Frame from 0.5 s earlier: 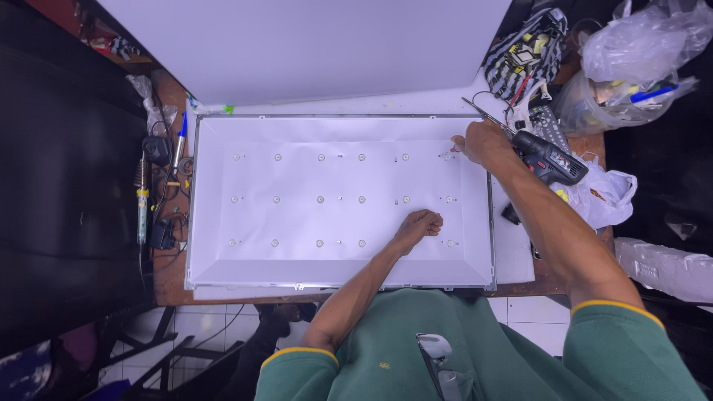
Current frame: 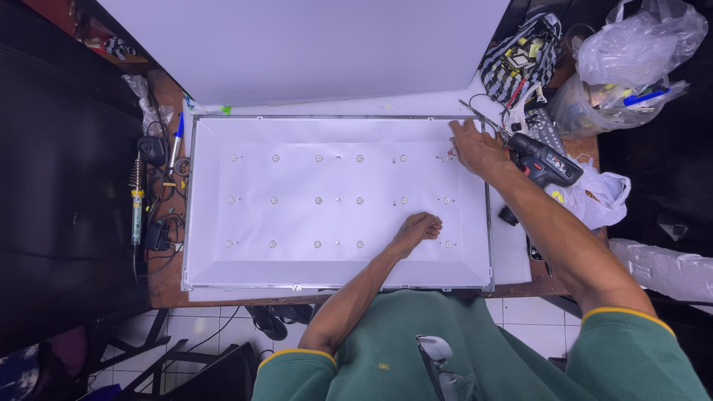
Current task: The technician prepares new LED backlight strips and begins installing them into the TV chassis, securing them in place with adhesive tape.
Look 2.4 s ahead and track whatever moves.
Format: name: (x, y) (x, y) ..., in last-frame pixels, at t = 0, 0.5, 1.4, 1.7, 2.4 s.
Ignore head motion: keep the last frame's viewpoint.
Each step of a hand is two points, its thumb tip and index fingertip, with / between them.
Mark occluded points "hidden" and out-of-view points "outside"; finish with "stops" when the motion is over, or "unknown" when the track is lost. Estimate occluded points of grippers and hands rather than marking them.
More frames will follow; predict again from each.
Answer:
left hand: (437, 217)/(440, 223) (425, 213)/(429, 218) (420, 216)/(425, 221) (417, 216)/(421, 219) (413, 216)/(417, 220)
right hand: (453, 144)/(452, 130) (447, 149)/(438, 131) (453, 152)/(448, 134) (453, 153)/(446, 138) (474, 162)/(463, 153)

